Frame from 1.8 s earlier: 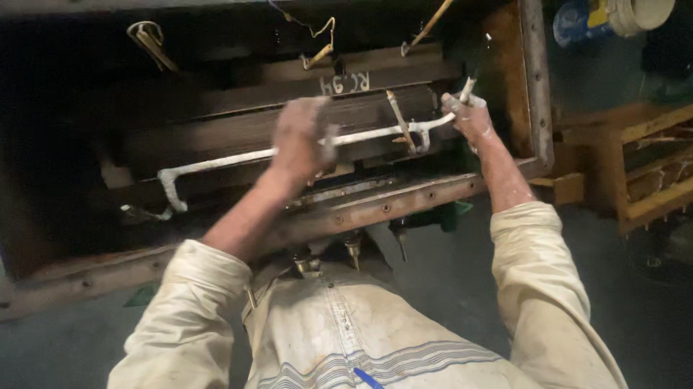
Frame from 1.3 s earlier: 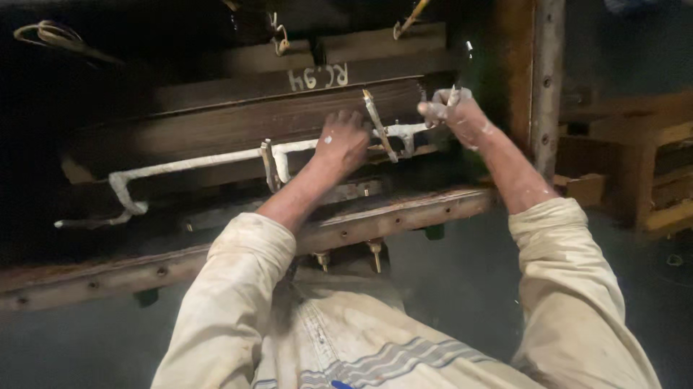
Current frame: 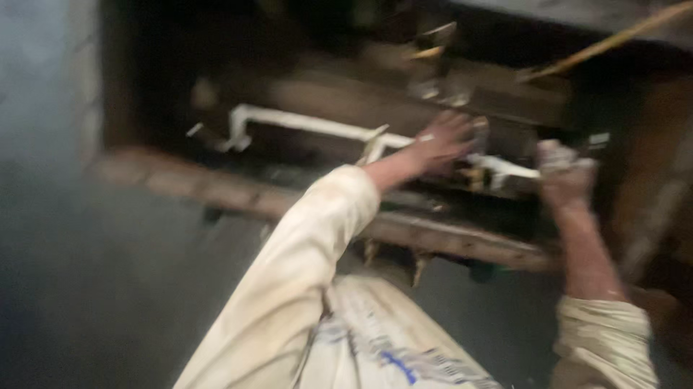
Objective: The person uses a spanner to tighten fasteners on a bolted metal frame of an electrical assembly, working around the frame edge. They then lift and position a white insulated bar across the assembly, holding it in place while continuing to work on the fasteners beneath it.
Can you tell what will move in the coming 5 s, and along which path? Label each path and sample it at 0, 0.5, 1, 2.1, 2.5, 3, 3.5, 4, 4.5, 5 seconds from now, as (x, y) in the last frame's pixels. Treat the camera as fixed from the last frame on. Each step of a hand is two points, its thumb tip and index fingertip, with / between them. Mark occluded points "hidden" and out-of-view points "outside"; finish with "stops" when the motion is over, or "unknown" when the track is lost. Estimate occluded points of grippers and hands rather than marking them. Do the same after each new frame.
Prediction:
white insulated bar: (390, 139) (373, 138) (373, 138) (391, 143) (386, 141) (402, 140) (402, 140) (394, 137) (387, 134) (387, 134)
left hand: (452, 173)/(480, 143) (212, 82)/(197, 49) (264, 129)/(264, 116) (273, 131)/(280, 108) (271, 121)/(285, 93) (273, 117)/(278, 91) (380, 150)/(402, 99) (391, 142)/(395, 110) (183, 79)/(184, 59) (202, 140)/(218, 117)
right hand: (545, 149)/(549, 163) (558, 194)/(570, 197) (487, 208)/(491, 202) (314, 146)/(310, 113) (310, 128)/(305, 89) (301, 143)/(291, 102) (440, 174)/(465, 122) (425, 150)/(428, 111) (452, 200)/(468, 190) (487, 197)/(494, 196)

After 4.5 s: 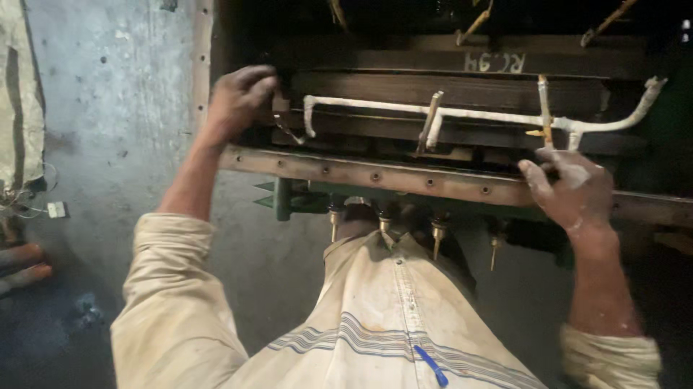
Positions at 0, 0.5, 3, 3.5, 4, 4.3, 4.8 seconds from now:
paper-wrapped lead wire: (286, 130) (285, 127) (301, 135) (301, 136) (296, 136) stops
left hand: (271, 83)/(270, 71) (283, 136)/(295, 118) (298, 140)/(308, 140) (297, 142)/(308, 140) (295, 140)/(302, 141) (290, 142)/(297, 141) (290, 145)/(297, 139)
right hand: (523, 164)/(540, 153) (563, 163)/(572, 162) unknown

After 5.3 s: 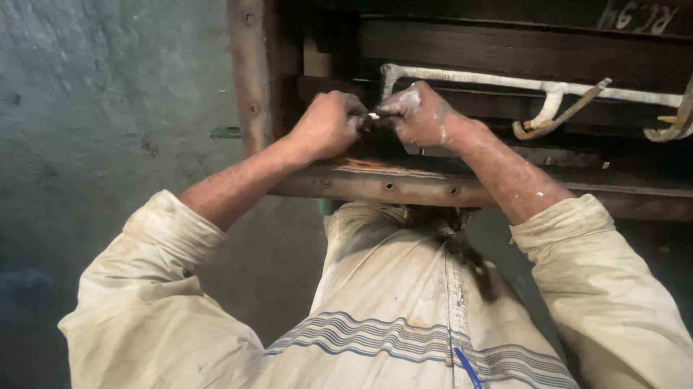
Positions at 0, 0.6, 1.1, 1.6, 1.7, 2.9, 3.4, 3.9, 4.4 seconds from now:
paper-wrapped lead wire: (370, 119) (369, 113) (364, 111) (354, 102) (349, 102) (371, 115) (413, 129) (424, 145) (423, 140)
left hand: (357, 120)/(365, 113) (356, 117)/(361, 117) (350, 115)/(354, 113) (344, 110)/(341, 107) (329, 120)/(324, 117) (362, 118)/(375, 94) (399, 135)/(409, 124) (424, 148)/(429, 142) (416, 133)/(424, 135)
right hand: (391, 124)/(384, 123) (405, 122)/(404, 109) (463, 247)/(473, 230) (440, 240)/(447, 220) (445, 242)/(452, 224) (648, 174)/(651, 172) (632, 205)/(639, 203) (649, 196)/(660, 195) (645, 186)/(662, 186)

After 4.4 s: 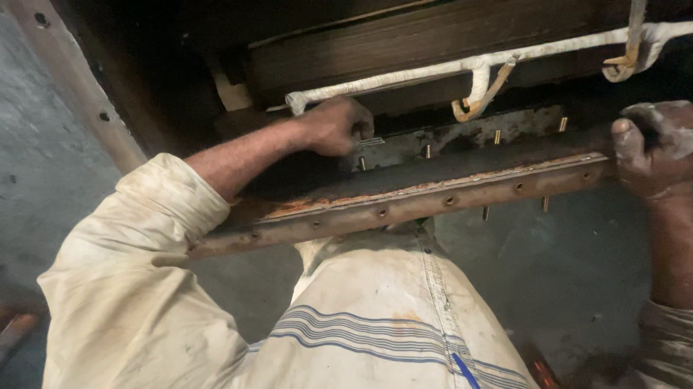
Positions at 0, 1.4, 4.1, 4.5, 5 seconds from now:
paper-wrapped lead wire: (362, 143) (346, 151) (353, 142) stops
left hand: (351, 139)/(362, 137) (390, 135)/(380, 142) (336, 87)/(347, 67) (342, 100)/(350, 79) (350, 100)/(358, 83)
right hand: (611, 128)/(633, 121) (627, 138)/(637, 135) (647, 183)/(650, 185) (630, 157)/(646, 155) (634, 150)/(650, 145)

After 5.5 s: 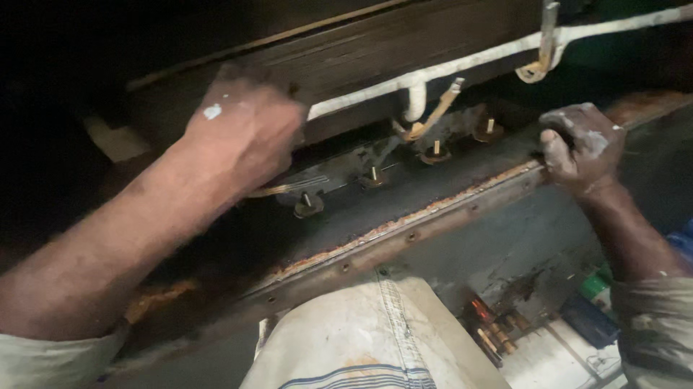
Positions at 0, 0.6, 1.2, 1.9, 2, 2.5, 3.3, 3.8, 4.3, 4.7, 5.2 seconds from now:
paper-wrapped lead wire: (546, 45) (546, 45) (546, 45) (497, 53) (494, 68) (528, 98) (495, 95) (457, 89) (471, 104) (443, 110) (436, 117)
left hand: (282, 131)/(287, 109) (288, 97)/(281, 71) (504, 101)/(512, 49) (482, 59)/outside (480, 67)/(478, 18) (507, 103)/(499, 89) (471, 100)/(446, 98) (454, 89)/(437, 84) (463, 130)/(452, 127) (404, 134)/(394, 132) (406, 114)/(384, 129)
right hand: (542, 134)/(547, 125) (542, 127)/(549, 104) (654, 144)/(659, 107) (608, 104)/(614, 90) (609, 101)/(614, 89) (620, 96)/(617, 88) (615, 96)/(619, 83) (474, 99)/(469, 100) (467, 96)/(458, 90) (459, 105)/(455, 103) (449, 103)/(445, 102)

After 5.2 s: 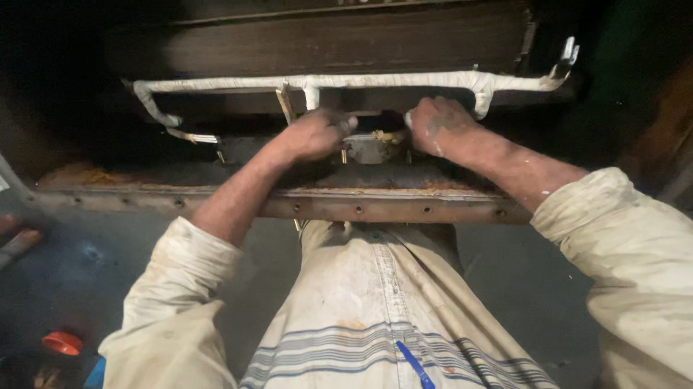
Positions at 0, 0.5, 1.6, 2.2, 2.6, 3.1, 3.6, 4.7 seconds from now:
paper-wrapped lead wire: (383, 136) (382, 130) (392, 138) (381, 138) (375, 131) (361, 132) stops
paper-wrapped lead wire: (286, 105) (286, 105) (286, 105) (286, 105) (286, 105) (286, 105) (286, 105) (301, 113)
left hand: (354, 124)/(343, 134) (353, 146)/(353, 143) (355, 135)/(347, 132) (359, 141)/(359, 135) (364, 147)/(358, 141) (384, 102)/(357, 141) (332, 146)/(327, 131) (319, 67)/(310, 61)
right hand: (417, 131)/(419, 130) (563, 163)/(557, 141) (554, 64)/(551, 38) (577, 70)/(568, 38) (691, 84)/(648, 49) (569, 164)/(571, 149) (565, 161)/(573, 155) (378, 155)/(390, 136)

